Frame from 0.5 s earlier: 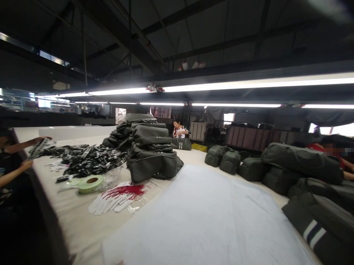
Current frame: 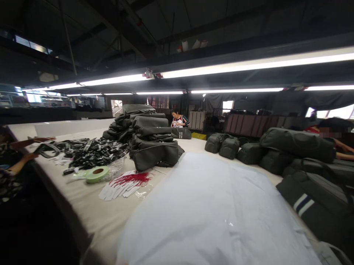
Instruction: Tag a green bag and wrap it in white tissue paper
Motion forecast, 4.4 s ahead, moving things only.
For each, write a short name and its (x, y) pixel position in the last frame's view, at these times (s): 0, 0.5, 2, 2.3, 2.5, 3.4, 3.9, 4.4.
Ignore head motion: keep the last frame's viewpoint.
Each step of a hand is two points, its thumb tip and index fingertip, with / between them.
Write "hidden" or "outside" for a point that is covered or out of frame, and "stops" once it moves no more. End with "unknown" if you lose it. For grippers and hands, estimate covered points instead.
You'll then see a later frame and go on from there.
white tissue paper sheet: (213, 213) (213, 213) (287, 257) (290, 261) outside outside outside outside

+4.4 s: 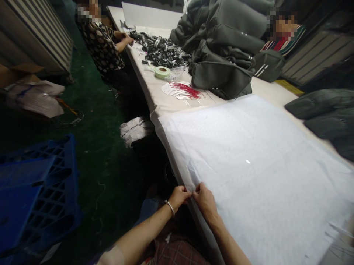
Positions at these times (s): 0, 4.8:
white tissue paper sheet: (254, 175) (234, 143)

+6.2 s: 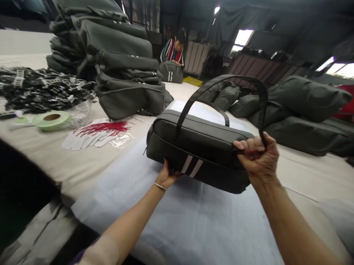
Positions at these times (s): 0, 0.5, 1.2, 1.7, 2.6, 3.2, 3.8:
green duffel bag with white stripes: (199, 151) (188, 145) (188, 143) (187, 144) (181, 142) (177, 141) (186, 153)
left hand: (166, 157)/(174, 157) (163, 154)/(172, 154) (167, 152)/(171, 154) (166, 152)/(170, 154) (163, 151)/(168, 152) (158, 150)/(161, 153) unknown
right hand: (264, 133)/(265, 152) (241, 141)/(244, 156) (238, 143)/(241, 155) (235, 145)/(237, 158) (229, 143)/(231, 156) (246, 146)/(233, 144) (215, 148)/(214, 153)

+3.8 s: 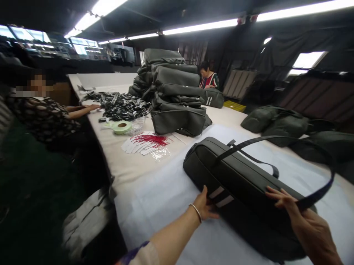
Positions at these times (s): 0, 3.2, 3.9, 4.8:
green duffel bag with white stripes: (243, 195) (211, 170) (211, 170) (224, 173)
white hang tag with red string: hidden (140, 152) (184, 207) (208, 181)
right hand: (284, 201)/(281, 208) (158, 168)/(158, 174) (192, 178)/(192, 181) (215, 155)/(220, 158)

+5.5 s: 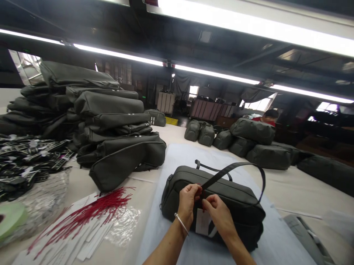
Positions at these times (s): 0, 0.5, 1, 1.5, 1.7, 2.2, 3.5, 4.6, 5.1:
white hang tag with red string: (203, 222) (197, 209) (199, 203) (198, 202) (198, 203) (197, 202) (198, 204) (202, 201) (202, 200)
left hand: (199, 185)/(201, 190) (199, 187)/(202, 189) (198, 180)/(196, 176) (201, 178)/(203, 181) (204, 179)/(205, 183) (204, 175)/(203, 183) (204, 189)/(209, 191) (203, 183)/(203, 184) (202, 178)/(200, 182)
right hand: (204, 200)/(208, 205) (204, 184)/(200, 188) (201, 178)/(202, 179) (203, 179)/(201, 181) (203, 180)/(201, 178) (203, 180)/(200, 175) (197, 183)/(196, 182) (205, 171)/(205, 173) (204, 181)/(198, 177)

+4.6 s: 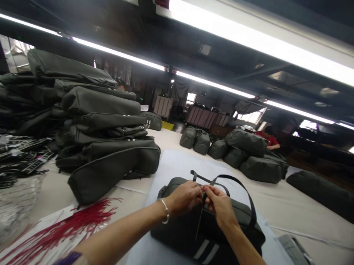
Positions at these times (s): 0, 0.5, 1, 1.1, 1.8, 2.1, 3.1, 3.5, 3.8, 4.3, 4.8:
white hang tag with red string: (199, 222) (199, 220) (200, 221) (200, 221) (197, 219) (199, 222) (201, 225) (201, 224) (200, 224) (201, 219) (192, 226)
left hand: (201, 200)/(201, 201) (200, 194)/(198, 198) (198, 199)/(196, 200) (196, 199)/(195, 201) (193, 196)/(194, 198) (195, 187)/(196, 195) (180, 196)/(179, 200) (195, 201)/(195, 199) (188, 199)/(187, 203) (186, 208)/(183, 206) (185, 199)/(186, 201)
right hand: (204, 185)/(203, 187) (203, 197)/(195, 192) (200, 198)/(194, 189) (198, 199)/(194, 193) (199, 193)/(199, 195) (198, 196)/(197, 196) (199, 200)/(199, 202) (199, 200)/(199, 202) (200, 200)/(199, 201) (206, 202)/(209, 196) (194, 241)/(194, 241)

